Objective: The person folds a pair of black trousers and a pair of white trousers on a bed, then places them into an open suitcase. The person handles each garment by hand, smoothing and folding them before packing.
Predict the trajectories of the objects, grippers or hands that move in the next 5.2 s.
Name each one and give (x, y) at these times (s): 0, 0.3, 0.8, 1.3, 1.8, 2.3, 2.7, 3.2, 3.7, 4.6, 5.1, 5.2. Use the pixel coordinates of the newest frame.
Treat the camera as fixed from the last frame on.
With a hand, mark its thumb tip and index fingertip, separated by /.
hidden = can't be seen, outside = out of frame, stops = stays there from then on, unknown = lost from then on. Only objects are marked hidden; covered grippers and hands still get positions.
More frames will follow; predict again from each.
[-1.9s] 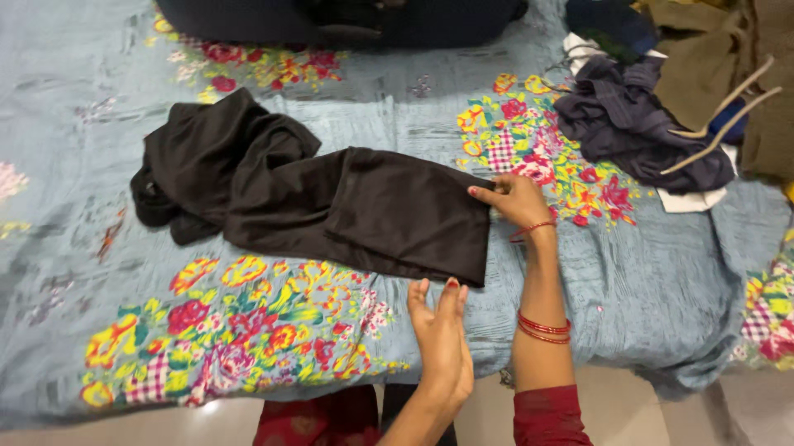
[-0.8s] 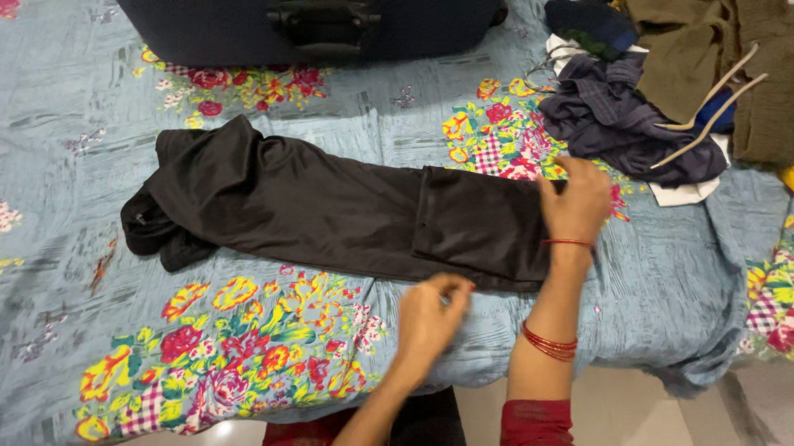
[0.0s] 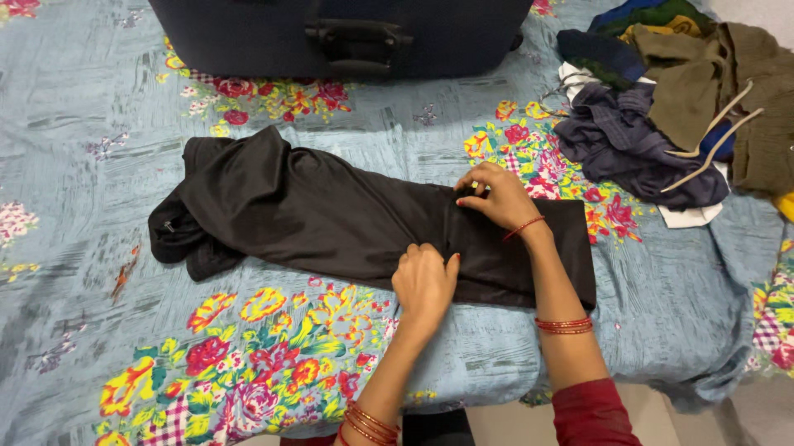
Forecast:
black trousers: (366, 225) (350, 219) (342, 220) (346, 223) (343, 222) (374, 223) (394, 234) (382, 236) (388, 234) (358, 247) (340, 241) (333, 236)
left hand: (457, 254)/(434, 261) (409, 245)/(396, 253) (410, 261)/(398, 255) (516, 297)/(521, 268) (517, 299)/(516, 271) (576, 303)/(579, 281) (584, 324)/(579, 287) (335, 276)/(302, 260) (196, 230)/(215, 231) (171, 228)/(148, 226) (162, 237)/(99, 251) (167, 239)/(102, 254)
right hand: (459, 203)/(460, 189) (425, 187)/(427, 172) (477, 187)/(477, 171) (513, 198)/(519, 196) (512, 209)/(533, 215) (569, 218)/(588, 199) (592, 222)/(606, 200) (433, 240)/(439, 219) (305, 263)/(275, 235) (235, 176)/(226, 148) (193, 163)/(187, 139) (214, 149)/(203, 125)

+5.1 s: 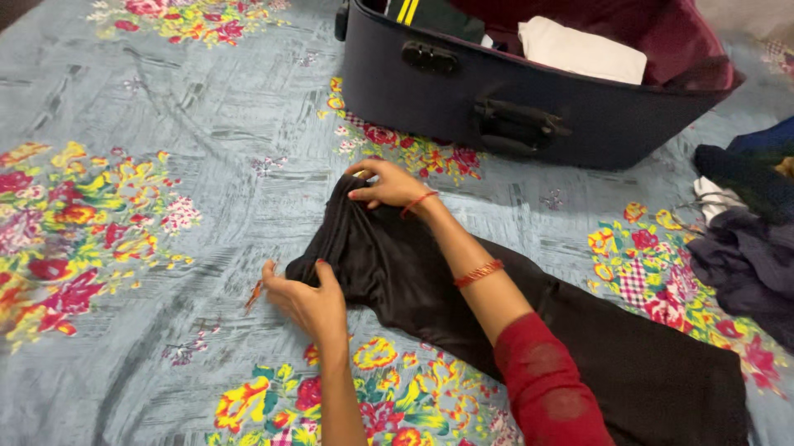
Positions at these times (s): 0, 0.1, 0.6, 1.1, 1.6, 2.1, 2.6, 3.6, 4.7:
black trousers: (465, 304) (469, 300) (479, 287) (483, 285) (474, 275) (454, 282) (463, 287) (445, 276) (411, 267)
left hand: (316, 258)/(264, 257) (318, 260)/(266, 262) (558, 329)/(528, 334) (552, 348)/(524, 335) (511, 317)/(490, 317) (545, 317)/(530, 318) (667, 435)/(672, 394) (473, 292)/(483, 259) (335, 280)/(301, 257)
right hand: (349, 193)/(345, 169) (375, 187)/(368, 163) (556, 292)/(546, 269) (553, 297)/(553, 282) (521, 261)/(521, 244) (639, 313)/(653, 298) (667, 335)/(675, 329) (542, 197)/(535, 180) (378, 173)/(379, 168)

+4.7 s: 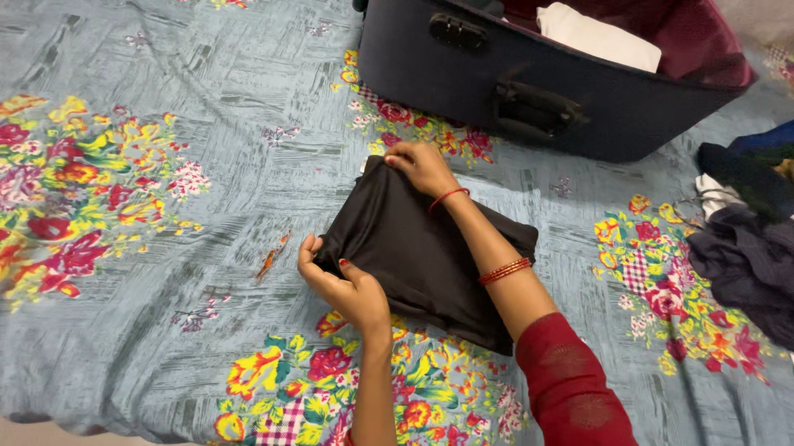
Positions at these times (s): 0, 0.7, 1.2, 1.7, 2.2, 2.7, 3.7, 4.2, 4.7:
black trousers: (422, 254) (428, 241) (429, 247) (428, 250) (428, 256) (423, 258) (477, 158) (449, 228) (449, 239)
left hand: (346, 264)/(312, 238) (528, 345)/(517, 347) (510, 344)/(500, 351) (518, 346)/(510, 329) (444, 311)/(423, 291) (354, 260)/(310, 255) (416, 97)/(416, 66) (410, 315)/(427, 293) (429, 320)/(412, 306)
right hand: (390, 156)/(391, 151) (542, 259)/(539, 249) (540, 223)/(533, 223) (544, 227)/(541, 255) (512, 225)/(538, 215) (378, 200)/(364, 161) (518, 79)/(524, 57) (502, 313)/(497, 293) (501, 337)/(492, 312)

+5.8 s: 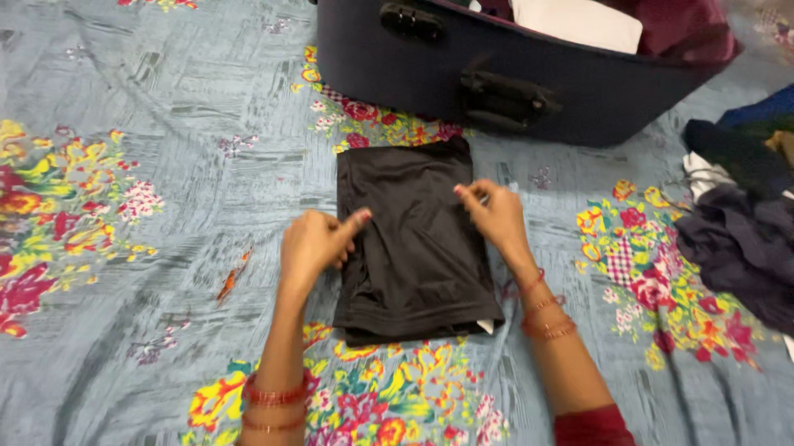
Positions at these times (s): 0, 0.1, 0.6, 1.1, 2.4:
black trousers: (413, 239) (409, 236) (407, 238) (411, 238) (421, 206)
left hand: (365, 216)/(344, 248) (372, 252)/(342, 269) (352, 284)/(324, 266) (355, 293)/(328, 287) (411, 247)/(386, 207)
right hand: (458, 189)/(466, 194) (453, 220)/(466, 225) (470, 259)/(487, 248) (466, 279)/(471, 281) (438, 235)/(431, 206)

